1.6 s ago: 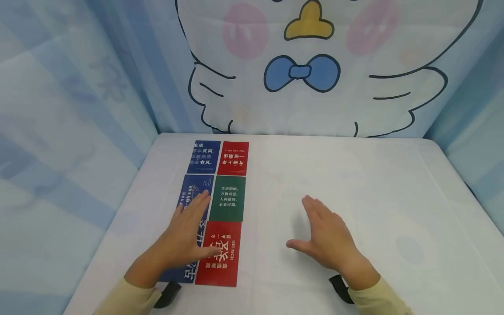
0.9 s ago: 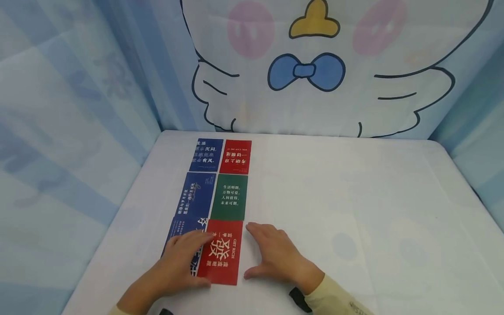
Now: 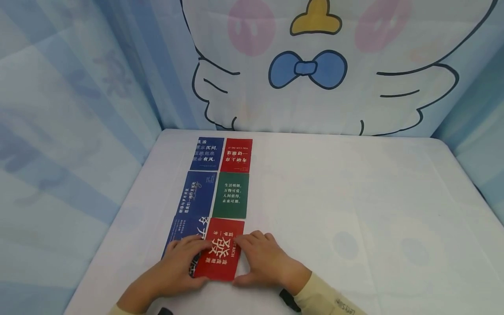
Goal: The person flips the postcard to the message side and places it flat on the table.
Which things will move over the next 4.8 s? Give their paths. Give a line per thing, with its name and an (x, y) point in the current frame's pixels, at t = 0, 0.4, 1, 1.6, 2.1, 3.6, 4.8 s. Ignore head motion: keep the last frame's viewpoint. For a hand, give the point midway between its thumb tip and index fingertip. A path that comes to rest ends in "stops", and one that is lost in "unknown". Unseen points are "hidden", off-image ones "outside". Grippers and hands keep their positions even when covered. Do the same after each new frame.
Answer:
red postcard with one large character: (220, 249) (220, 246) (219, 242) (219, 231) (222, 230) (224, 245) (224, 248)
left hand: (214, 261) (211, 257) (206, 246) (199, 220) (206, 224) (213, 241) (214, 241)
right hand: (235, 259) (235, 257) (240, 241) (241, 225) (240, 227) (242, 241) (240, 243)

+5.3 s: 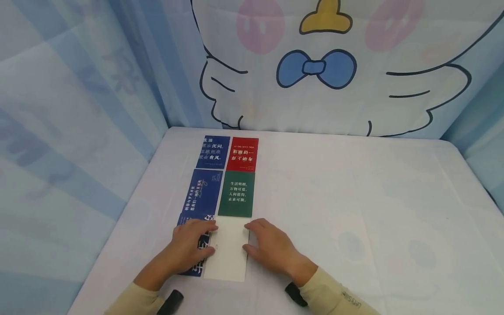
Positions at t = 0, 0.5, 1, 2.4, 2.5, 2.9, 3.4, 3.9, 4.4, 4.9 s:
green postcard with white text: (237, 193) (237, 193) (238, 194) (236, 187) (235, 186) (231, 181) (234, 180) (234, 186) (235, 188) (235, 191)
left hand: (219, 236) (230, 201) (236, 200) (225, 185) (223, 182) (216, 171) (219, 175) (223, 180) (224, 183) (225, 186)
right hand: (247, 234) (255, 203) (251, 202) (252, 192) (251, 190) (252, 180) (251, 176) (249, 179) (249, 182) (250, 186)

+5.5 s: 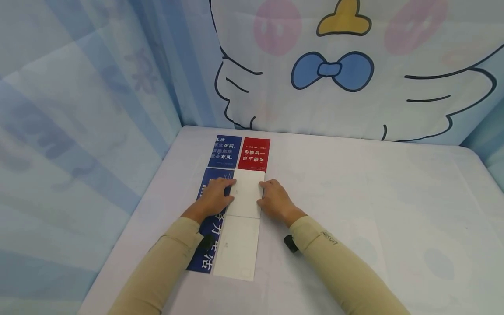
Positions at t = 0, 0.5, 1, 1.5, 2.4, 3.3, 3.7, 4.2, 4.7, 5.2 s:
left hand: (236, 188) (236, 189) (237, 190) (237, 190) (239, 172) (247, 161) (248, 163) unknown
right hand: (261, 191) (260, 191) (260, 192) (260, 192) (265, 176) (263, 164) stops

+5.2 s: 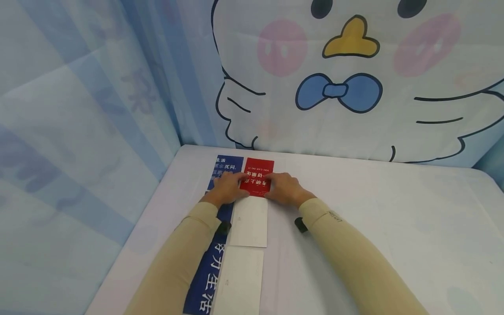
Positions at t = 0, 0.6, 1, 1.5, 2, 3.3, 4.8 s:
red postcard with two lines of text: (257, 177) (256, 177) (256, 177) (256, 176) (256, 176) (258, 171) (256, 162)
right hand: (267, 186) (267, 185) (267, 186) (268, 187) (268, 187) (273, 176) (273, 159)

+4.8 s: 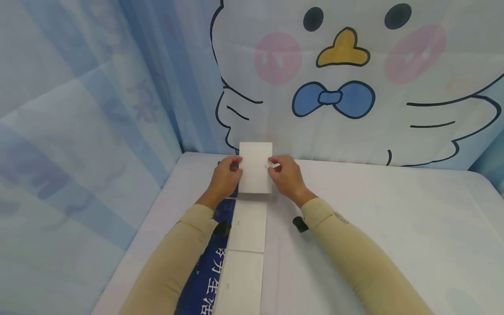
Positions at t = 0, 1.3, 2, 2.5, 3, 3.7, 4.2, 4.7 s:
red postcard with two lines of text: (255, 167) (255, 176) (255, 180) stops
left hand: (243, 164) (247, 175) (248, 179) (247, 180) (248, 181) (248, 182) (248, 182) (244, 180)
right hand: (271, 164) (268, 177) (267, 181) stops

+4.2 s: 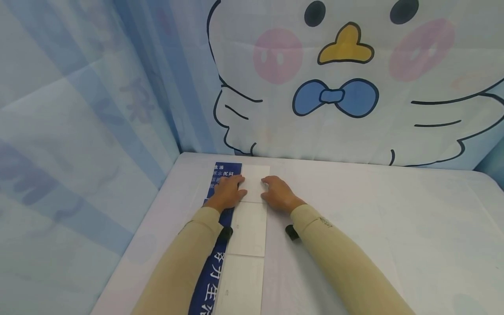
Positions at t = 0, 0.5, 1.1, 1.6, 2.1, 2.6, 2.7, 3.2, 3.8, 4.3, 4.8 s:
blue postcard with large white characters: (206, 286) (206, 286) (206, 286) (206, 286) (194, 290) (194, 289) (193, 288) (193, 288) (192, 284) (190, 285) (186, 288)
left hand: (247, 183) (243, 181) (216, 214) (199, 268) (188, 297) (188, 304) (188, 303) (188, 302) (181, 297) (175, 294) (168, 285)
right hand: (264, 186) (264, 182) (260, 205) (225, 266) (207, 300) (208, 303) (207, 301) (207, 302) (210, 289) (210, 286) (209, 278)

